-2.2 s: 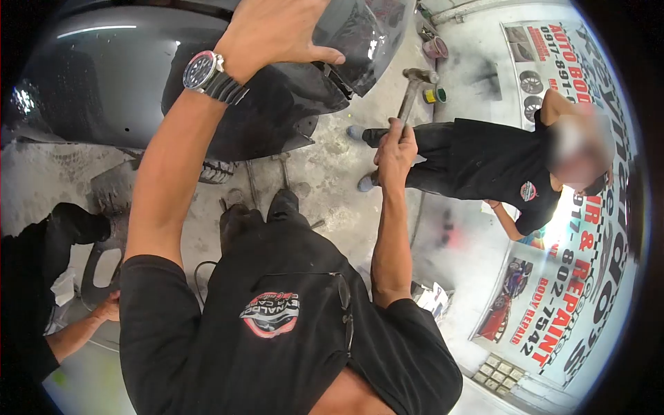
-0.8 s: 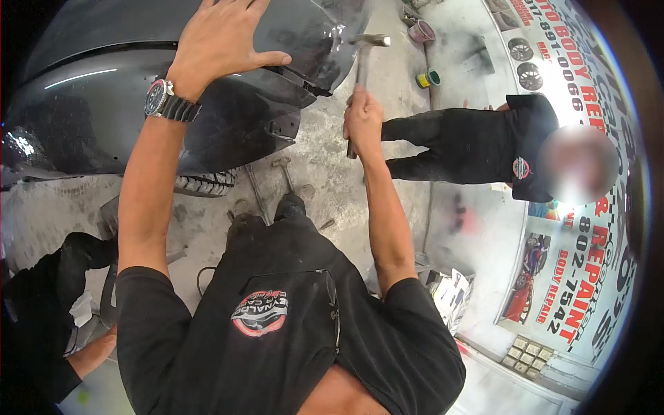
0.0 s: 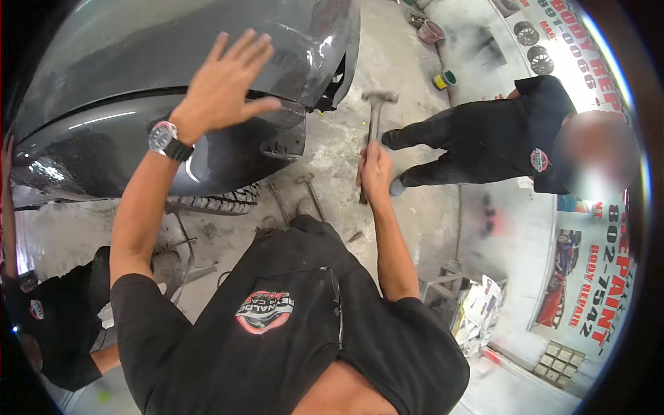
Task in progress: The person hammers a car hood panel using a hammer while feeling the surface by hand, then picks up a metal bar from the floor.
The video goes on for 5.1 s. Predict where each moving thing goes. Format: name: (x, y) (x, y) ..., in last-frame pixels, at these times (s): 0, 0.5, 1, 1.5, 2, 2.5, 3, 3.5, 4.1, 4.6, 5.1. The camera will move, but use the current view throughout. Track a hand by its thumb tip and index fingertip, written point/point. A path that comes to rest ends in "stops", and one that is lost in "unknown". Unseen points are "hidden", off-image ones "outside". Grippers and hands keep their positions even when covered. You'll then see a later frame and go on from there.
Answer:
metal hammer with dark grip: (372, 137) (368, 186) (368, 169) (354, 180) (358, 177) (363, 142) (346, 82) (346, 82) (354, 60) (337, 72) (337, 68)
left hand: (275, 105)/(269, 44) (341, 87)/(343, 43) (322, 134)/(329, 83) (307, 81)/(309, 33) (291, 81)/(283, 30) (285, 100)/(275, 51) (242, 85)/(210, 34) (242, 82)/(214, 32) (237, 81)/(205, 33) (230, 84)/(200, 37) (232, 85)/(202, 38)
right hand: (371, 140)/(362, 156) (368, 187)/(360, 199) (370, 171)/(362, 183) (354, 183)/(345, 195) (357, 180)/(346, 193) (359, 146)/(350, 160) (340, 89)/(340, 102) (337, 95)/(339, 102) (337, 71)/(334, 83) (328, 83)/(333, 94) (322, 82)/(328, 98)

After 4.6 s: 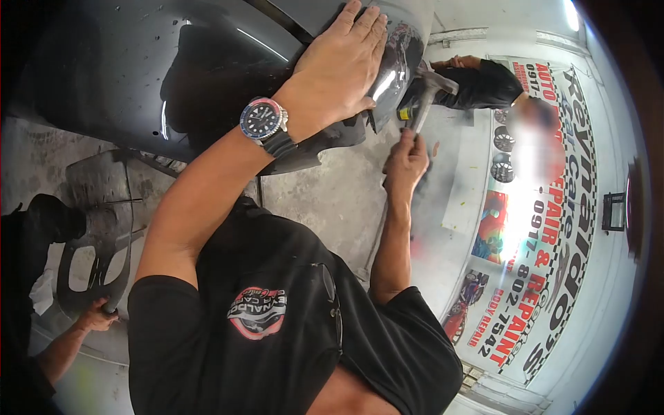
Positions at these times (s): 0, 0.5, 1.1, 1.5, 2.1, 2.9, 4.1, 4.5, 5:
metal hammer with dark grip: (417, 124) (422, 124) (428, 128) (425, 126) (410, 129) (399, 143) (404, 140) (400, 127) (398, 125)
left hand: (375, 97)/(382, 27) (371, 97)/(381, 30) (365, 96)/(381, 36) (365, 101)/(382, 42) (373, 98)/(386, 40) (389, 115)/(407, 73) (380, 117)/(405, 77) (381, 114)/(403, 73) (382, 112)/(405, 72)
right hand: (408, 130)/(398, 135) (405, 127)/(395, 137) (418, 134)/(406, 136) (412, 128)/(400, 136) (403, 135)/(391, 142) (395, 154)/(386, 157) (399, 153)/(396, 149) (394, 140)/(396, 138) (395, 139)/(397, 136)

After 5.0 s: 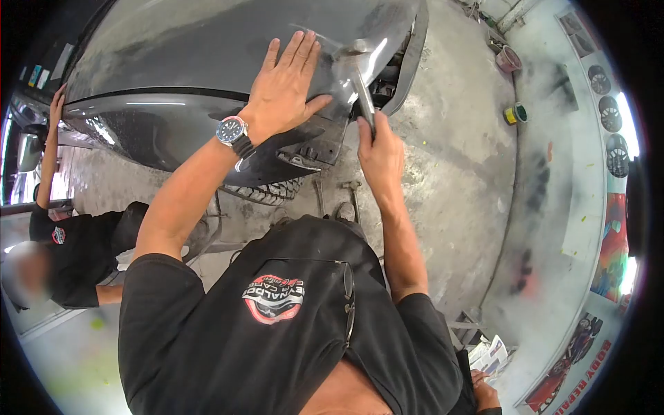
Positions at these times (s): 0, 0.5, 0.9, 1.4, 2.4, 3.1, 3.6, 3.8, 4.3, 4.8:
metal hammer with dark grip: (365, 101) (392, 108) (377, 101) (366, 103) (393, 104) (380, 95) (374, 97) (366, 106) (379, 110) (394, 150)
left hand: (328, 94)/(315, 42) (343, 118)/(353, 66) (293, 102)/(286, 50) (296, 99)/(286, 49) unknown
right hand: (365, 118)/(373, 115) (381, 125)/(387, 121) (363, 119)/(374, 111) (362, 123)/(370, 119) (379, 120)/(386, 126) (361, 114)/(371, 112) (364, 117)/(373, 115) (365, 127)/(374, 132) (363, 125)/(371, 129) (384, 162)/(383, 170)

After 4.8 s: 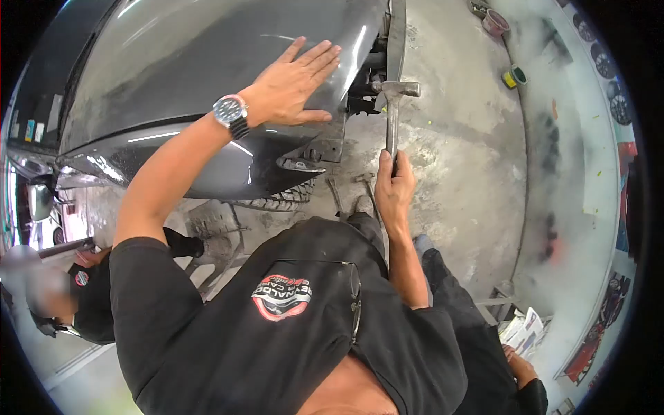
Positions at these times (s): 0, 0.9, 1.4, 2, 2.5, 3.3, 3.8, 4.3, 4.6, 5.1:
metal hammer with dark grip: (392, 138) (386, 107) (376, 106) (373, 108) (359, 104) (380, 131) (393, 134) (384, 130) (364, 109) (331, 107)
left hand: (329, 112)/(337, 57) (299, 128)/(306, 71) (303, 123)/(303, 64) (304, 158)/(295, 105) unknown
right hand: (384, 152)/(385, 160) (374, 124)/(381, 124) (371, 122)/(379, 125) (354, 130)/(364, 126) (355, 123)/(362, 125) (381, 143)/(379, 145) (390, 144)/(383, 147) (378, 149)/(377, 155) (358, 131)/(367, 118) (327, 125)/(341, 96)

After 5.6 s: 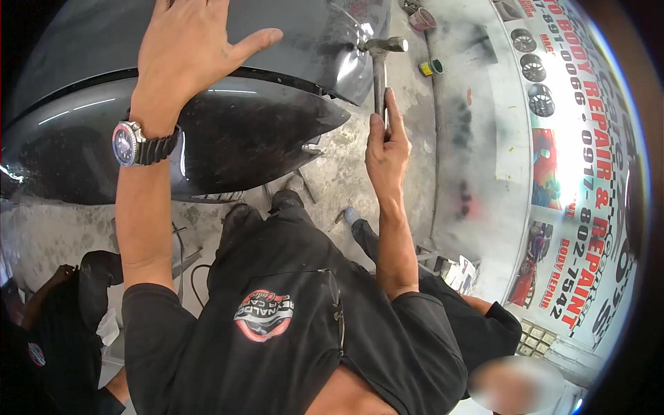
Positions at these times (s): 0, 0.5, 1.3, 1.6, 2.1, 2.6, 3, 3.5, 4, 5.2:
metal hammer with dark grip: (381, 99) (421, 102) (405, 103) (398, 97) (398, 98) (385, 105) (395, 108) (382, 154) (391, 147) (388, 139)
right hand: (375, 118)/(392, 92) (395, 117)/(419, 96) (391, 120)/(414, 101) (387, 117)/(405, 97) (381, 119)/(400, 99) (375, 126)/(400, 102) (380, 127)/(402, 107) (376, 167)/(388, 150) (387, 161)/(395, 144) (386, 156)/(394, 135)

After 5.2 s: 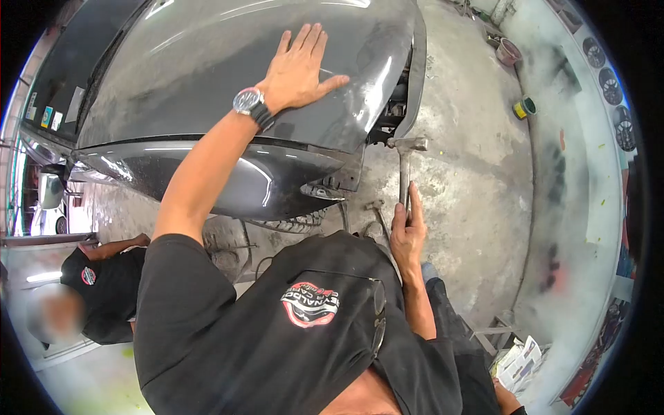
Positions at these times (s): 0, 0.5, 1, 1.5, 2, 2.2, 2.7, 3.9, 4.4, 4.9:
metal hammer with dark grip: (404, 187) (405, 176) (400, 185) (381, 104) (375, 57) (358, 69) (353, 67) (416, 176) (424, 179) (429, 180)
left hand: (343, 80)/(321, 31) (343, 91)/(341, 39) (264, 96)/(258, 44) (332, 103)/(316, 51) (316, 133)/(305, 76) (318, 136)/(306, 78) unknown
right hand: (399, 205)/(413, 182) (399, 195)/(414, 172) (390, 203)/(410, 183) (374, 130)/(393, 102) (360, 82)/(381, 55) (354, 87)/(369, 56) (342, 83)/(355, 55) (407, 194)/(423, 175) (418, 193)/(437, 173) (422, 194)/(439, 175)

